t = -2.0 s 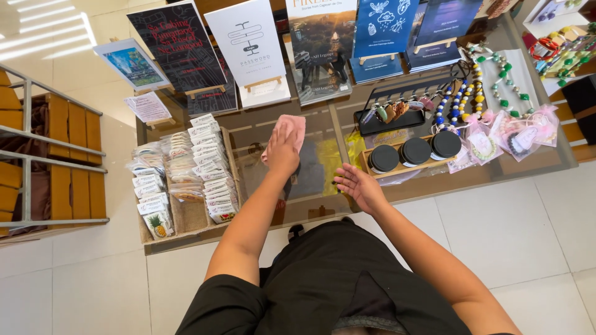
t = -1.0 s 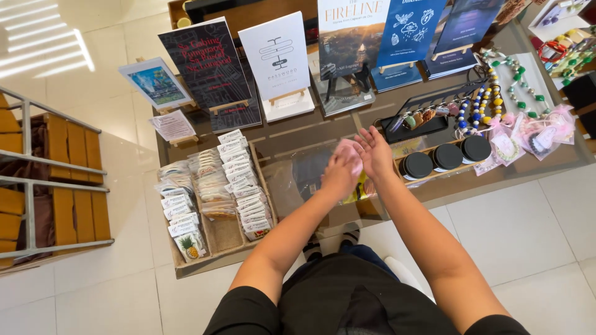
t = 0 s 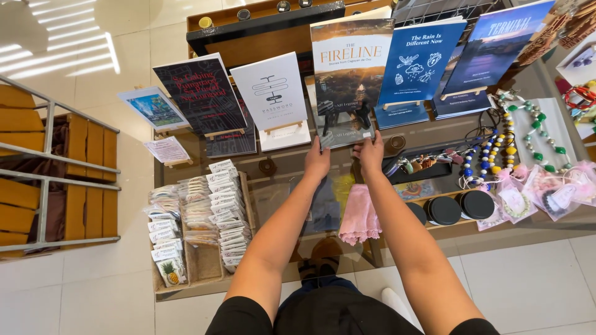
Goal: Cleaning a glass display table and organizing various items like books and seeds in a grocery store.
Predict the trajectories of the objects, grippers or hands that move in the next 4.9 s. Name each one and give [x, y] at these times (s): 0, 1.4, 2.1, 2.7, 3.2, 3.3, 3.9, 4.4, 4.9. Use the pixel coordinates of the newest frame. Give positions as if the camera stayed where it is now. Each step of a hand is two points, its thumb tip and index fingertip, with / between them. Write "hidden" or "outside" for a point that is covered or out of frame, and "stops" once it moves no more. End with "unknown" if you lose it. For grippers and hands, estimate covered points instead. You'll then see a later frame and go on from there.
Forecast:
The Fireline books with black display stand: [348, 82] [345, 78] [343, 73] [340, 73] [343, 70] [344, 71] [346, 76] [346, 82] [341, 94]
left hand: [326, 147]/[316, 137] [326, 148]/[316, 136] [324, 144]/[314, 132] [321, 143]/[315, 133] [319, 136]/[316, 132] [319, 136]/[316, 133] [321, 141]/[318, 137] [318, 147]/[316, 143] [313, 156]/[310, 151]
right hand: [369, 137]/[377, 132] [375, 124]/[374, 128] [375, 116]/[374, 122] [363, 125]/[374, 125] [364, 123]/[375, 124] [364, 124]/[376, 124] [366, 127]/[377, 128] [365, 134]/[376, 135] [357, 150]/[370, 142]

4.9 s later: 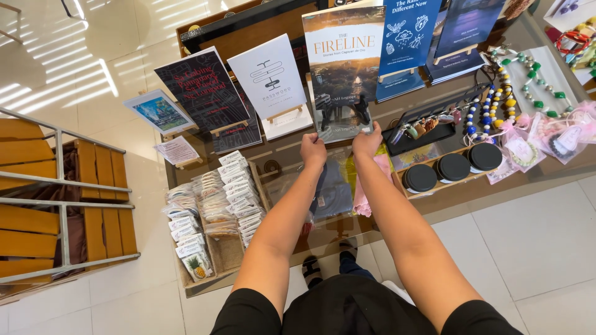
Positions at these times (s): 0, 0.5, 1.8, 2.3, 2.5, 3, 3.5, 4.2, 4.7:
pink cleaning cloth: [370, 188] [370, 188] [370, 188] [370, 188] [370, 188] [370, 188] [370, 188] [369, 245] [368, 201]
The Fireline books with black display stand: [343, 73] [345, 85] [347, 117] [340, 134] [337, 139] [307, 153] [278, 166] [289, 169] [289, 169]
left hand: [319, 138]/[316, 134] [316, 151]/[314, 146] [306, 172]/[305, 167] [303, 194]/[300, 187] [300, 200]/[298, 193] [296, 223]/[288, 213] [278, 233]/[266, 225] [363, 259]/[366, 242] [382, 230]/[377, 206]
right hand: [362, 130]/[374, 121] [361, 142]/[372, 136] [356, 176]/[364, 171] [349, 191]/[358, 186] [346, 194]/[356, 187] [335, 199]/[341, 191] [320, 213]/[322, 202] [361, 231]/[365, 220] [374, 193]/[368, 188]

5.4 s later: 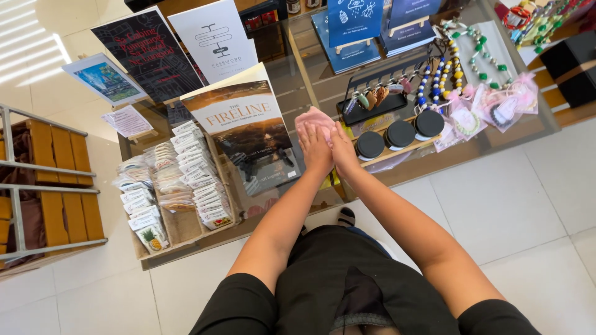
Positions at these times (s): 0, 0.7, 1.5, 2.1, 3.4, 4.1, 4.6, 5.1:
pink cleaning cloth: [314, 127] [319, 95] [318, 109] [318, 109] [308, 76] [303, 62] [296, 51] [290, 45]
black keychain display rack: [379, 94] [379, 94] [386, 89] [397, 84] [404, 83] stops
left hand: [330, 146]/[318, 125] [329, 115]/[322, 95] [347, 116]/[345, 102] [358, 111]/[356, 95] [325, 84]/[315, 70] [314, 73]/[303, 57] [309, 59]/[297, 46] [306, 55]/[289, 42]
right hand: [333, 128]/[337, 119] [349, 98]/[349, 92] [383, 99]/[380, 93] [387, 96]/[386, 90] [347, 77]/[352, 75] [344, 63]/[350, 61] [338, 58]/[344, 57] [343, 58]/[350, 57]

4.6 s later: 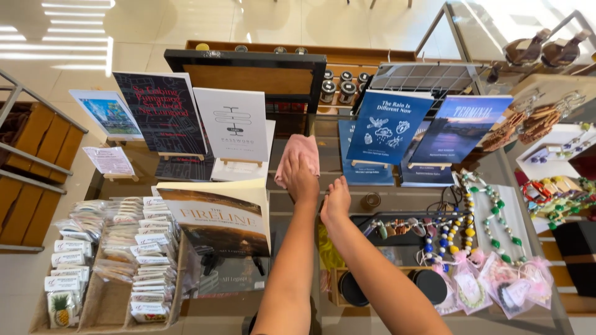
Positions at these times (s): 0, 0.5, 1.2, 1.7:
pink cleaning cloth: [298, 159] [293, 152] [293, 130] [321, 122]
left hand: [310, 168]/[301, 153] [308, 163]/[293, 147] [310, 139]/[290, 122] [331, 137]/[330, 122]

